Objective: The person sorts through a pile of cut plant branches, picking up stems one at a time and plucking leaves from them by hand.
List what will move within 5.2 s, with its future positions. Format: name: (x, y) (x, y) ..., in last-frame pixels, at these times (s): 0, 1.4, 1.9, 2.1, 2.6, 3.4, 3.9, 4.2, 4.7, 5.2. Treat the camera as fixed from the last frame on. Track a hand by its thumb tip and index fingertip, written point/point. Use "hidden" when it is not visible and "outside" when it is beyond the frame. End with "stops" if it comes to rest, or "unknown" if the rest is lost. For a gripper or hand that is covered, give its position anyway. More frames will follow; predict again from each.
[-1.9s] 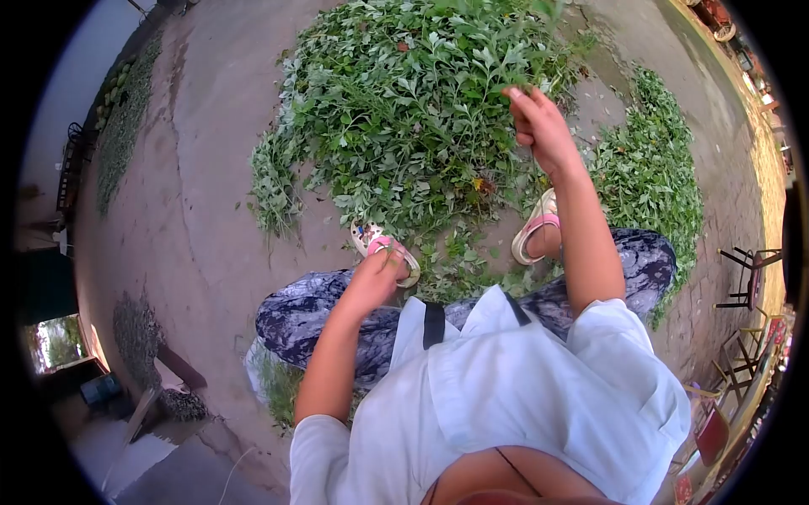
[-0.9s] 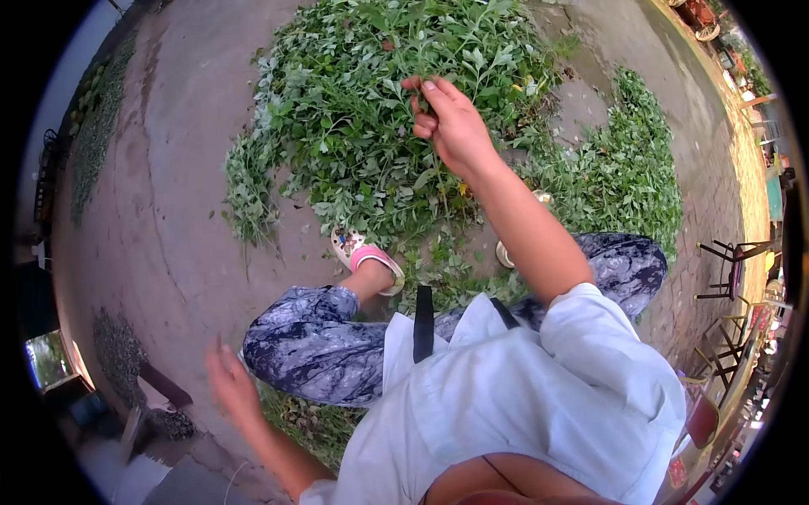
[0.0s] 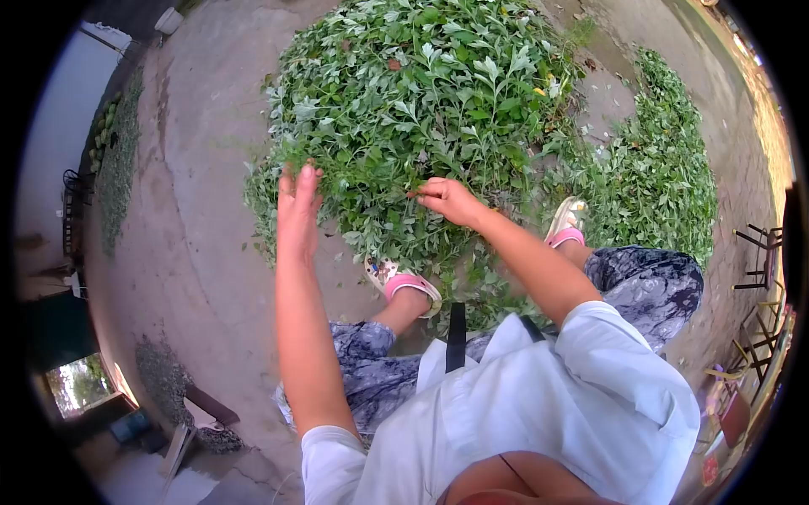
feathery weed with dark stem: (348, 170) (114, 295) hidden hidden hidden hidden hidden hidden hidden hidden
crumpled clump of feathery weeds: hidden (515, 242) (505, 239) (507, 237) (464, 241) (456, 247) (460, 242) (306, 263) hidden hidden
left hand: (303, 168)/(299, 163) (92, 244)/(128, 288) (508, 269)/(492, 242) (500, 260)/(493, 235) (484, 256)/(480, 251) (459, 250)/(454, 237) (463, 256)/(465, 245) (316, 273)/(315, 259) (300, 444)/(297, 449) (297, 276)/(295, 265)
right hand: (421, 200)/(413, 194) (518, 217)/(505, 227) (512, 203)/(495, 208) (514, 201)/(497, 207) (533, 189)/(523, 194) (512, 295)/(497, 291) (499, 246)/(498, 234) (591, 188)/(593, 172) (508, 220)/(505, 218) (493, 217)/(492, 210)

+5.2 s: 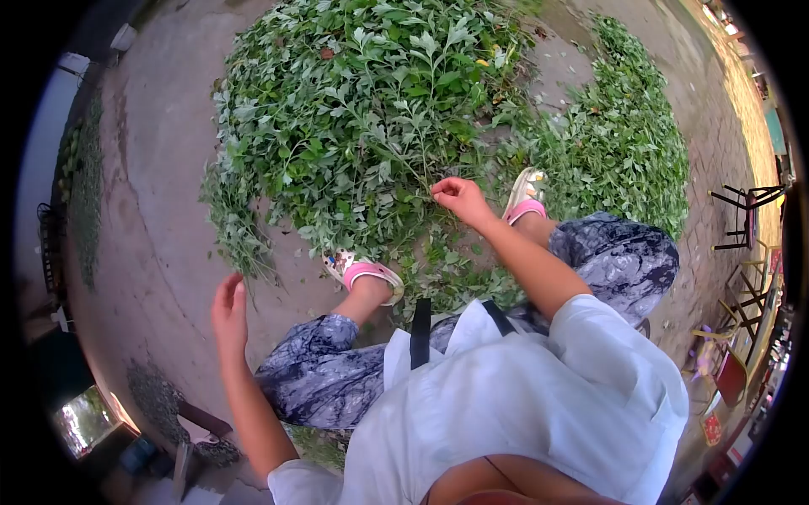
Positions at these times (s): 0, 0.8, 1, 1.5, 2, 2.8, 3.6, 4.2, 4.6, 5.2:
silvery branched mugwort stem: (402, 158) (384, 151) (384, 156) (377, 161) (431, 120) (476, 119) (498, 119) (456, 144) (455, 135) (501, 129)
thin grass stalk with leaves: hidden hidden hidden hidden (349, 208) (402, 188) (402, 201) (364, 175) (391, 159) (383, 161)
left hand: (240, 285)/(239, 274) (411, 213)/(416, 208) (408, 210)/(413, 201) (420, 224)/(418, 221) (391, 243)/(397, 237) (435, 239)/(442, 231) (416, 244)/(423, 246) (385, 195)/(385, 195) (419, 171)/(413, 172) (398, 174)/(397, 180)
right hand: (436, 199)/(435, 192) (436, 200)/(428, 189) (432, 208)/(426, 197) (412, 188)/(408, 196) (452, 148)/(437, 133) (465, 147)/(461, 131) (487, 139)/(487, 131) (445, 171)/(450, 174) (435, 162)/(439, 165) (487, 153)/(480, 153)

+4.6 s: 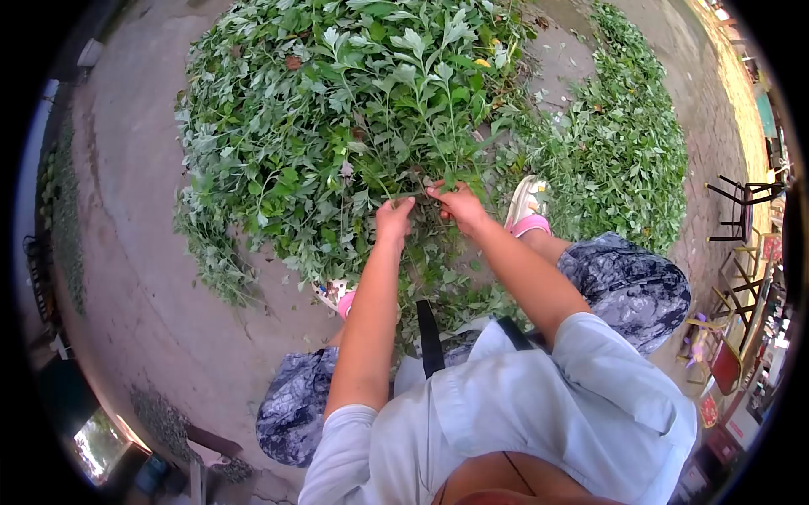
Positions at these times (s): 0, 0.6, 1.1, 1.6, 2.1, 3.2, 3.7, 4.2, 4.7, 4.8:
silvery branched mugwort stem: (453, 154) (518, 164) hidden hidden hidden hidden hidden hidden hidden hidden
thin grass stalk with leaves: (379, 184) (370, 187) (332, 253) (156, 360) hidden hidden hidden hidden hidden hidden
bunch of long mugwort stems: hidden (419, 125) (366, 208) (475, 108) (437, 103) (502, 147) (439, 112) (441, 109) (429, 132) (417, 142)
left hand: (413, 197)/(405, 197) (388, 203)/(388, 207) (363, 254)/(368, 249) (159, 358)/(162, 353) (336, 481)/(331, 484) (447, 314)/(454, 316) (379, 211)/(380, 200) (407, 177)/(398, 178) (405, 217)/(405, 224) (406, 245)/(407, 252)
right hand: (431, 188)/(435, 188) (500, 194)/(491, 192) (389, 273)/(386, 262) (451, 162)/(440, 163) (410, 159)/(423, 165) (496, 155)/(499, 165) (423, 162)/(414, 160) (420, 164)/(412, 160) (417, 173)/(413, 168) (398, 190)/(394, 183)

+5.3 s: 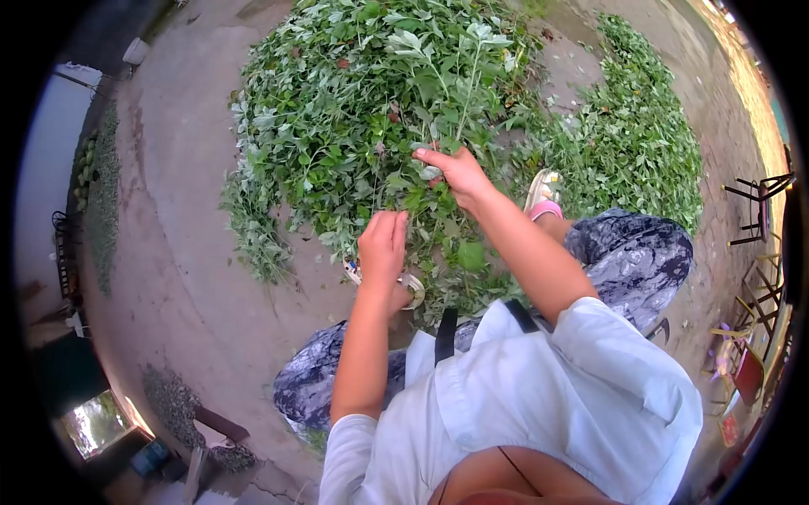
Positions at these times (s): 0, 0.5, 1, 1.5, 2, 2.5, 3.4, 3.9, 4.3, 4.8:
bunch of long mugwort stems: (449, 114) (475, 112) (522, 92) (495, 94) (459, 94) (490, 72) (530, 86) (522, 90) (497, 85) (473, 90)
left hand: (405, 214)/(399, 222) (432, 220)/(444, 225) (432, 245)/(424, 255) (380, 161)/(376, 171) (396, 228)/(398, 243) (396, 273)/(393, 293) (409, 252)/(413, 243) (404, 234)/(411, 238) (423, 237)/(436, 243) (405, 237)/(415, 261)
right hand: (420, 152)/(418, 151) (445, 143)/(443, 140) (506, 98)/(503, 99) (473, 115)/(471, 118) (440, 113)/(426, 122) (482, 98)/(442, 114) (494, 135)/(473, 115) (482, 133)/(466, 116) unknown

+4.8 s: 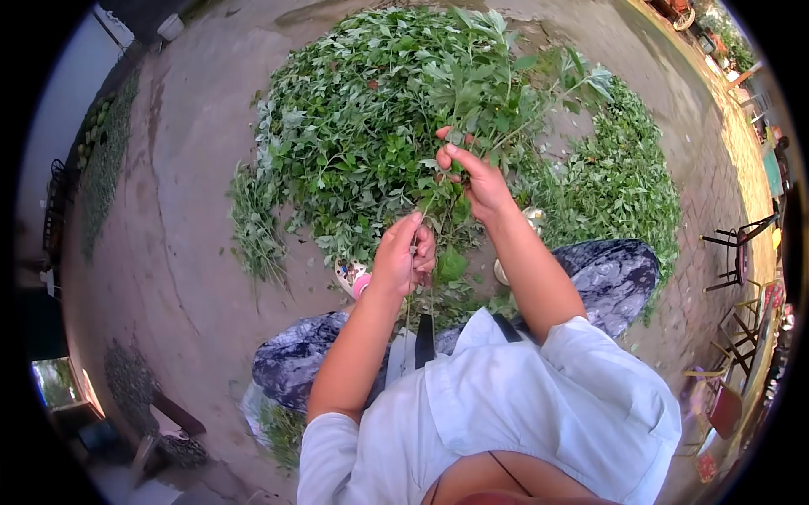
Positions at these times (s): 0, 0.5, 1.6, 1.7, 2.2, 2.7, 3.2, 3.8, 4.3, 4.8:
slender green leafy stem: hidden hidden hidden hidden (421, 124) (476, 107) (499, 96) (500, 115) (502, 119) (489, 132)
left hand: (415, 215)/(421, 236) (405, 246)/(418, 257) (346, 280)/(340, 303) (352, 271)/(352, 292) (395, 234)/(394, 238) (413, 188)/(417, 197) (457, 209)/(456, 218) (408, 222)/(404, 238) (409, 191)/(410, 204) (428, 167)/(418, 174)
right hand: (451, 147)/(441, 135) (438, 151)/(431, 140) (370, 160)/(375, 161) (423, 154)/(428, 152) (418, 156)/(416, 144) (477, 143)/(469, 138) (496, 131)/(492, 136) (494, 147)/(496, 143) (494, 144)/(490, 150) (476, 158)/(474, 161)

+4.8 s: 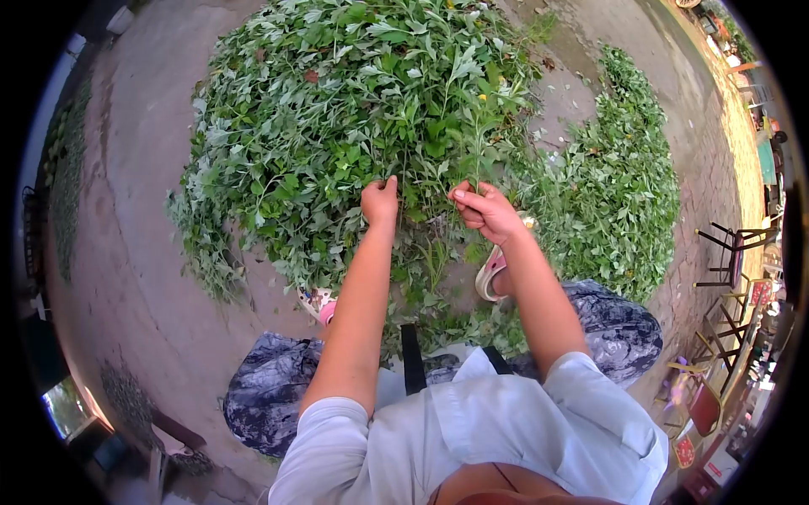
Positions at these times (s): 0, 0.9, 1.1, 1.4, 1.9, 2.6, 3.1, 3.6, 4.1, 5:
narrow-bladed grass shoot: hidden (266, 268) (187, 328) hidden hidden hidden hidden hidden hidden hidden
bunch of broad-leaved mugwort stems: hidden (445, 133) (438, 151) (438, 155) (422, 162) (448, 168) (464, 185) (433, 221) (432, 210) (453, 187)
left hand: (395, 180)/(383, 186) (259, 202)/(268, 211) (165, 324)/(176, 328) (280, 466)/(282, 473) (374, 343)/(386, 312) (444, 293)/(450, 288) (408, 299)/(423, 290) (372, 285)/(384, 285) (404, 302)/(413, 288) (412, 324)/(423, 309)
right hand: (460, 193)/(456, 194) (436, 183)/(447, 178) (424, 196)/(436, 193) (441, 191)/(439, 187) (429, 227)/(426, 216) (443, 245)/(441, 238) (460, 223)/(454, 232) (467, 222)/(457, 236) (432, 243)/(430, 253) (442, 265)/(434, 256)

